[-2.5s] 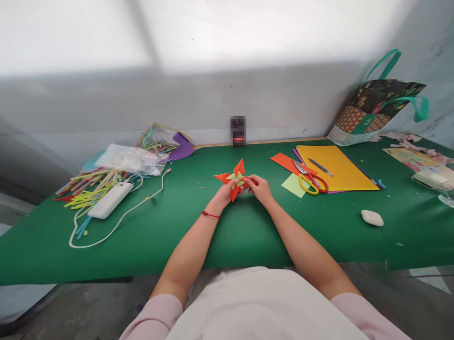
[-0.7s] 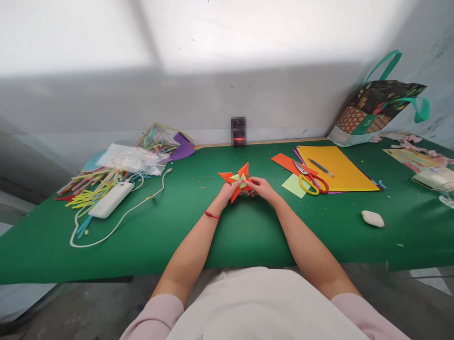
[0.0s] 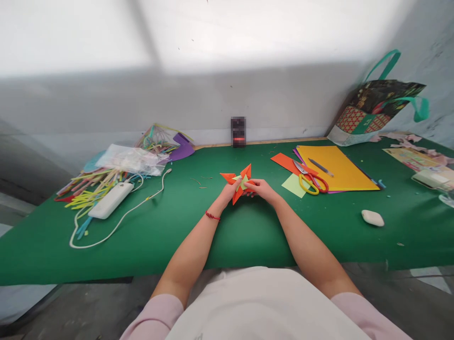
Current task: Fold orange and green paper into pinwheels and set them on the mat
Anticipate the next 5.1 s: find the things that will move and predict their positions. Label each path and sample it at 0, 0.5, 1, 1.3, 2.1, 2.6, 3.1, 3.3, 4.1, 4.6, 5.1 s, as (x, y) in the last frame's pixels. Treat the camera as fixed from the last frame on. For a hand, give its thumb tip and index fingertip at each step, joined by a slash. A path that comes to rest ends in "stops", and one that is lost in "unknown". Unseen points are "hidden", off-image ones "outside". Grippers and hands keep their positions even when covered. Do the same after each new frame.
right hand: (242, 184)/(244, 188) (243, 184)/(244, 187) (243, 184)/(244, 186) (242, 182)/(244, 186) (243, 183)/(242, 178) (243, 187)/(240, 181) (244, 188)/(243, 184) (243, 188)/(244, 185) (243, 187)/(245, 186) (243, 186)/(243, 183) (245, 180)/(245, 180)

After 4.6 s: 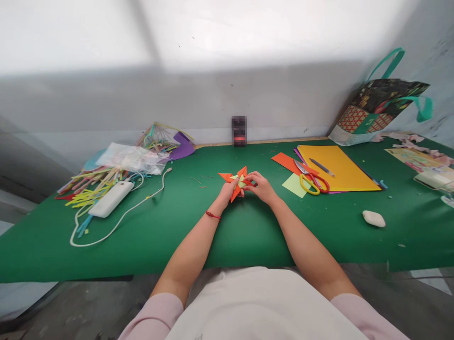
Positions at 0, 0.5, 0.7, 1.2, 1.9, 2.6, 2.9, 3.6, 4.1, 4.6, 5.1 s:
right hand: (243, 186)/(243, 183) (246, 180)/(246, 180) (243, 185)/(244, 179) (244, 189)/(247, 184) (243, 188)/(247, 185) (244, 187)/(246, 185) (244, 186)/(245, 185) (248, 175)/(248, 183) (248, 178)/(246, 186) stops

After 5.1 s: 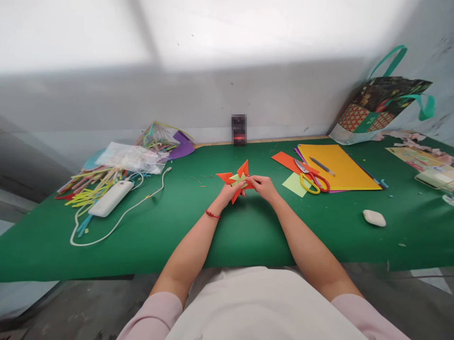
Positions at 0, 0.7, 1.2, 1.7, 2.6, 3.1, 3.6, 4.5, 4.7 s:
orange and green paper pinwheel: (238, 179) (239, 180) (239, 179) (238, 178) (238, 179) (238, 178) (238, 178) (241, 175) (246, 166)
left hand: (247, 182)/(249, 181) (247, 181)/(246, 187) (243, 179)/(245, 184) (243, 180)/(244, 183) (242, 181)/(244, 182) (242, 180)/(244, 182) (243, 180)/(245, 182) (240, 174)/(241, 177) (234, 174)/(235, 176)
right hand: (247, 178)/(244, 184) (247, 175)/(249, 186) (247, 175)/(248, 185) (247, 175)/(247, 185) (247, 175)/(247, 185) (247, 175)/(247, 185) (247, 175)/(247, 185) (249, 174)/(246, 176) (254, 172)/(251, 169)

